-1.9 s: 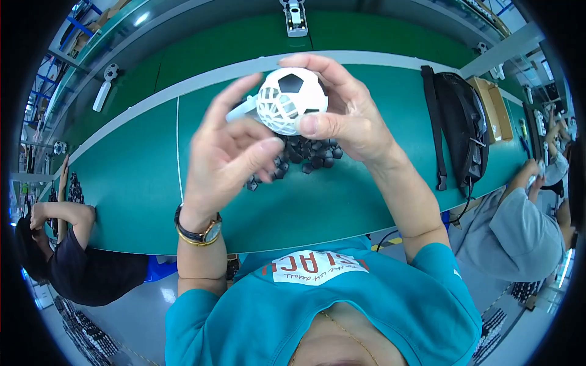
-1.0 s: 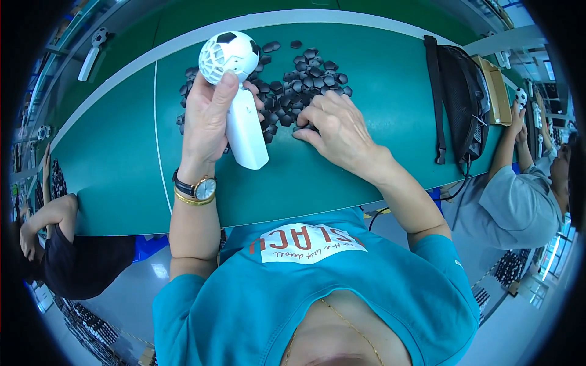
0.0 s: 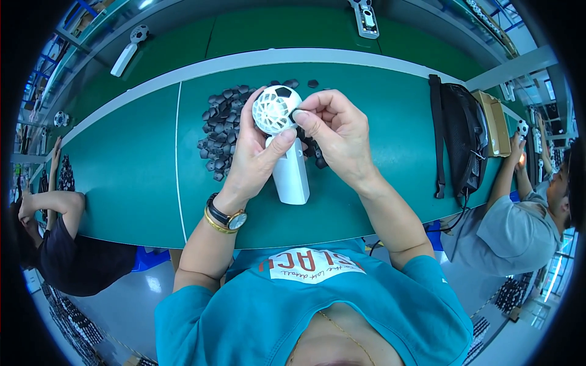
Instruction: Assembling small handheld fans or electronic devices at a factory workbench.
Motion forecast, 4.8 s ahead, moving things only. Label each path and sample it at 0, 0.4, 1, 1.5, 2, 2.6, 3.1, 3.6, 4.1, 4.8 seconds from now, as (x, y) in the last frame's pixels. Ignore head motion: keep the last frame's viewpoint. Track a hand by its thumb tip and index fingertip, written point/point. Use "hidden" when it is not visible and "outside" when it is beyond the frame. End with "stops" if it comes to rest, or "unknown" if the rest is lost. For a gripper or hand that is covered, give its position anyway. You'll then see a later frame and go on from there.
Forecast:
white soccer-ball handheld fan: (285, 143) (284, 146) (284, 147) (287, 149) (281, 155) (283, 154) (298, 160) (318, 150) (301, 83) (283, 17)
black pentagon piece: (296, 116) (295, 121) (293, 122) (296, 123) (293, 131) (293, 130) hidden hidden hidden hidden
left hand: (293, 129)/(267, 90) (294, 132)/(269, 92) (296, 132)/(270, 95) (300, 135)/(271, 95) (300, 142)/(276, 101) (294, 131)/(274, 101) (295, 139)/(287, 103) (318, 153)/(293, 103) (295, 116)/(271, 71) (276, 31)/(260, 13)
right hand: (297, 115)/(300, 108) (300, 121)/(299, 112) (296, 121)/(304, 118) (301, 119)/(311, 117) (298, 125)/(310, 118) (293, 129)/(297, 100) (302, 144)/(293, 102) (315, 127)/(313, 91) (363, 72)/(360, 62) (328, 84)/(325, 80)

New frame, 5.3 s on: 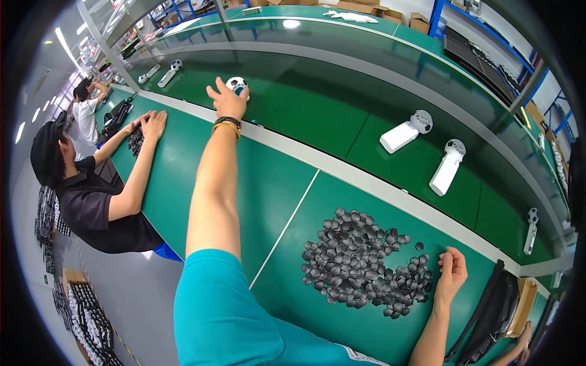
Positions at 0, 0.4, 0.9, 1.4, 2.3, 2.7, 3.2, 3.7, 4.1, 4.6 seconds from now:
white soccer-ball handheld fan: (237, 89) (233, 92) (327, 164) (426, 271) (387, 253) (387, 253) (385, 252) (384, 248) (388, 249) (384, 246)
black pentagon piece: hidden hidden hidden hidden hidden (395, 287) (403, 294) (387, 295) (391, 295) (383, 293)
left hand: (247, 90)/(219, 77) (256, 97)/(234, 85) (327, 162)/(305, 122) (393, 345)/(419, 289) (384, 280)/(390, 250) (382, 272)/(389, 247) (380, 264)/(387, 244) (378, 264)/(389, 245) (382, 277)/(394, 253) (385, 301)/(389, 256)
right hand: (447, 254)/(447, 249) (448, 251)/(448, 246) (449, 251)/(451, 243) (437, 290)/(451, 256) (399, 292)/(405, 287) (396, 290)/(402, 287) (404, 294)/(403, 291) (389, 298)/(388, 289) (396, 294)/(398, 288) (385, 295)/(388, 288)

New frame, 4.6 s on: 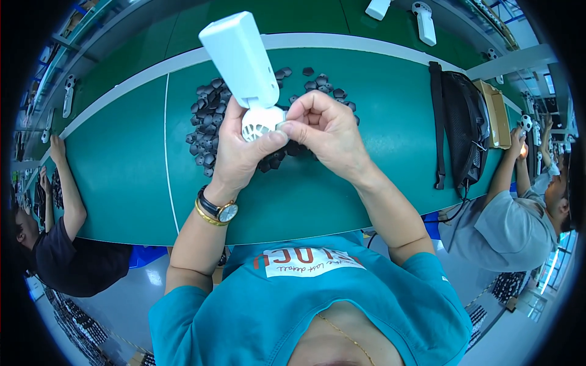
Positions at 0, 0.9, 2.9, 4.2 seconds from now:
white soccer-ball handheld fan: (251, 82) (212, 88) (199, 89) (194, 92)
black pentagon piece: hidden hidden (301, 93) (234, 121)
left hand: (279, 129)/(263, 87) (227, 100)/(232, 81) (242, 110)/(222, 78) (186, 96)/(200, 67)
right hand: (283, 126)/(284, 119) (306, 71)/(314, 68) (307, 90)/(305, 86) (242, 124)/(238, 110)

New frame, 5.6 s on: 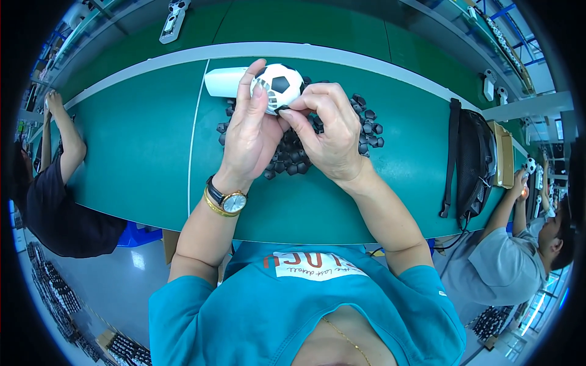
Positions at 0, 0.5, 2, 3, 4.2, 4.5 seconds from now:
white soccer-ball handheld fan: hidden (258, 88) (302, 138) (305, 152) (312, 149) (314, 148)
black pentagon piece: hidden hidden (402, 145) (387, 144) (331, 124) (331, 126)
right hand: (289, 113)/(298, 103) (291, 114)/(300, 106) (318, 150)/(309, 96) (386, 141)/(388, 139) (329, 123)/(334, 121) (329, 123)/(341, 105)

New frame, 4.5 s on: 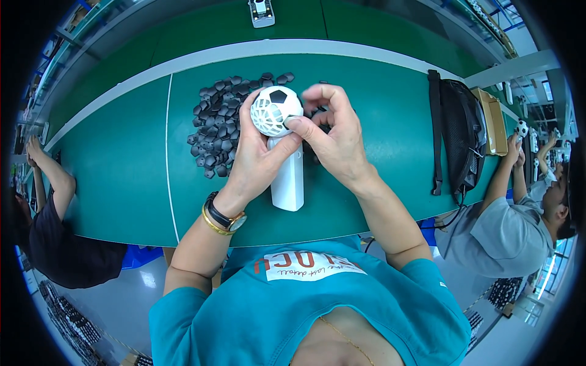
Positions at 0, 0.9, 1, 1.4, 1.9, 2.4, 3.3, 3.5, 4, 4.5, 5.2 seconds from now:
white soccer-ball handheld fan: (284, 146) (289, 156) (298, 162) (319, 153) (352, 157) (319, 122) (251, 16) outside outside outside outside
left hand: (299, 133)/(264, 92) (290, 146)/(276, 112) (278, 148)/(261, 111) (287, 149)/(259, 98) (320, 178)/(292, 112) (313, 172)/(293, 113) (269, 17)/(261, 10) (271, 5)/outside (252, 16)/outside (232, 66)/(231, 44) (302, 142)/(287, 94)
right hand: (294, 118)/(304, 97) (275, 136)/(273, 98) (269, 139)/(267, 102) (286, 125)/(283, 80) (286, 133)/(298, 81) (327, 99)/(333, 54) (358, 88)/(354, 83) (354, 86)/(351, 82) (352, 88)/(348, 84) (344, 94)/(341, 85) (314, 103)/(312, 92)

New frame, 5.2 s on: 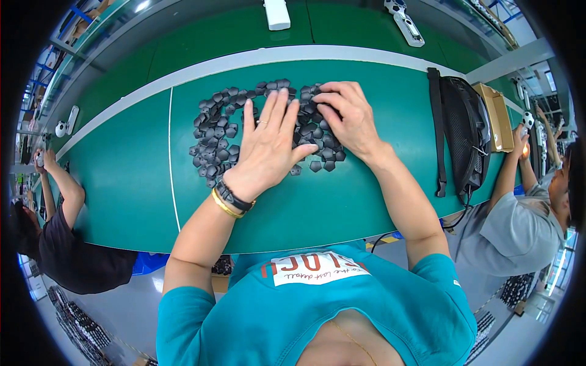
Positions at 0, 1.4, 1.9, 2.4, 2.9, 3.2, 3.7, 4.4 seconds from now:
white soccer-ball handheld fan: (68, 123) (68, 123) (68, 123) (68, 123) (76, 110) (77, 110) (71, 113) (228, 158)
black pentagon piece: hidden hidden hidden hidden hidden hidden (341, 87) (269, 125)
pile of black pentagon pieces: (266, 131) (261, 134) (243, 137) stops
left hand: (311, 148)/(295, 102) (241, 123)/(242, 105) (219, 122)/(216, 105) (96, 119)/(88, 104) (87, 119)/(83, 103) (91, 116)/(84, 106) (116, 101)/(144, 88) (236, 154)/(266, 146)
right hand: (321, 110)/(318, 100) (304, 101)/(305, 93) (307, 97)/(312, 95) (364, 96)/(364, 92) (371, 98)/(370, 97) (369, 100)/(370, 97) (345, 87)/(339, 86) (273, 118)/(271, 120)

